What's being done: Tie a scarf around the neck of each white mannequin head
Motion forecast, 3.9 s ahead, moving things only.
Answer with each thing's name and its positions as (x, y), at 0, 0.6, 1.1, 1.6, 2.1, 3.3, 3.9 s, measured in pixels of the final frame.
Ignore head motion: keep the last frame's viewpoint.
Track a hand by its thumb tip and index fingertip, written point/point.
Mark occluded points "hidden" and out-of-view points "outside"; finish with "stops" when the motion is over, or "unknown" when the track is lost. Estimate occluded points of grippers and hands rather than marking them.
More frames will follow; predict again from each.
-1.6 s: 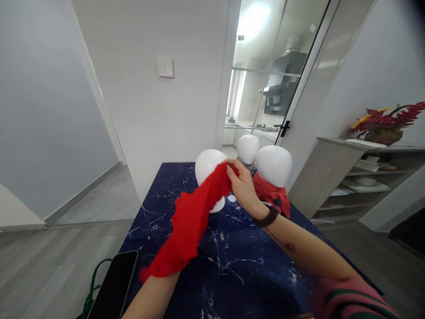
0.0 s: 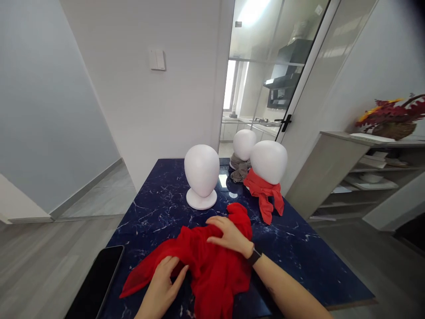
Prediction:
bright red scarf: (206, 257) (210, 264) (201, 235) (209, 242) (201, 225) (205, 252) (221, 265)
left hand: (185, 264)/(187, 263) (177, 252)/(182, 247) (153, 237)/(161, 235) (179, 253)/(175, 224) (191, 240)/(197, 229) (176, 237)/(176, 228) (210, 245)/(201, 214)
right hand: (210, 239)/(207, 221) (205, 259)/(195, 236) (230, 223)/(219, 213) (221, 227)/(214, 218) (206, 205)/(197, 196) (193, 233)/(184, 219) (176, 229)/(181, 229)

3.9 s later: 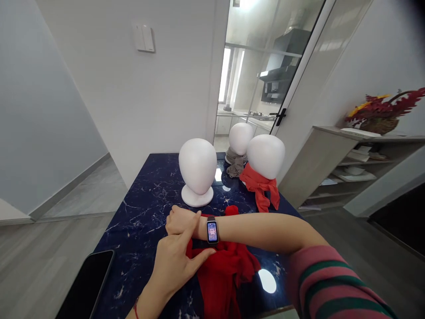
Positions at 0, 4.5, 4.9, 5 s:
white mannequin head: (198, 168) (149, 143) stops
left hand: (209, 248)/(199, 215) (159, 160)/(148, 155) (164, 173)/(152, 168) (183, 185)/(177, 177)
right hand: (171, 230)/(177, 230) (226, 221)/(225, 213) (239, 208)/(240, 204) (265, 187)/(273, 184)

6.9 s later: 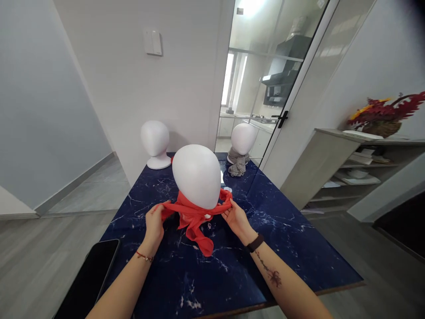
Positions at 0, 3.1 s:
coral scarf: (195, 218) (235, 166)
right hand: (230, 198)/(228, 199) (241, 161)/(235, 163)

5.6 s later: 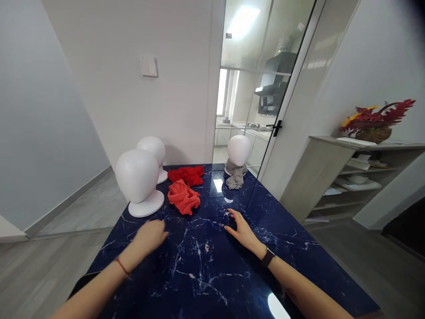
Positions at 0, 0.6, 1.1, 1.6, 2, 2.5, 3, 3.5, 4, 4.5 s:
gray scarf: (234, 175) (234, 175) (233, 174) (231, 173) (235, 225) (206, 262) (209, 267) (209, 266) (202, 251) (221, 257)
white mannequin head: (238, 151) (238, 151) (238, 151) (240, 150) (244, 174) (197, 206) stops
left hand: (169, 232)/(166, 230) (227, 246)/(237, 238) unknown
right hand: (226, 226)/(227, 209) (237, 177)/(242, 174) (234, 172)/(240, 168) (237, 172)/(238, 173) (241, 212)/(244, 211) (203, 253)/(207, 239) (220, 242)/(213, 242) (212, 245)/(212, 243) (230, 228)/(229, 225) (242, 220)/(246, 221)

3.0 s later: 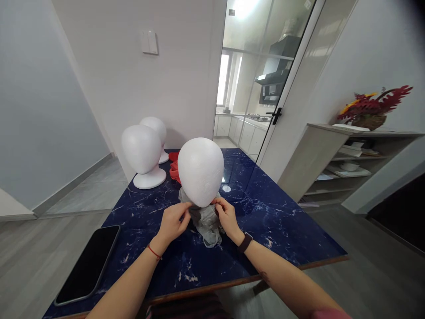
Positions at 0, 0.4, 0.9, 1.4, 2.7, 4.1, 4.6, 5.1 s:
gray scarf: (207, 222) (206, 223) (201, 212) (217, 218) (168, 252) (175, 226) (228, 232) (237, 223)
left hand: (187, 211)/(192, 207) (197, 220)/(198, 218) (178, 202)/(174, 211) (174, 205)/(169, 191) unknown
right hand: (217, 204)/(211, 205) (210, 206)/(210, 206) (226, 195)/(226, 193) (237, 189)/(241, 192) (221, 232)/(205, 234) (210, 159)/(206, 156) (237, 201)/(234, 195) (221, 225)/(210, 216)

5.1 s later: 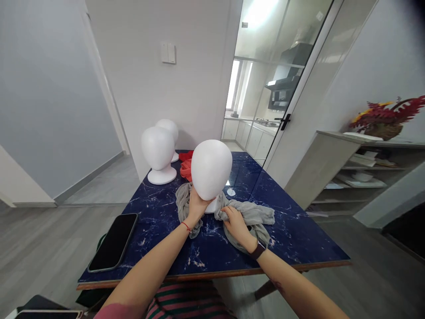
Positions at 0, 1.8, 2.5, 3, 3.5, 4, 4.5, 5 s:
gray scarf: (242, 219) (202, 206) (201, 207) (200, 206) (202, 200) stops
white mannequin head: (211, 171) hidden (153, 176) stops
right hand: (227, 221)/(217, 212) (204, 213)/(196, 203) (218, 192)/(216, 187) (219, 194)/(219, 192) (225, 189)/(222, 190) (227, 190)/(225, 193) stops

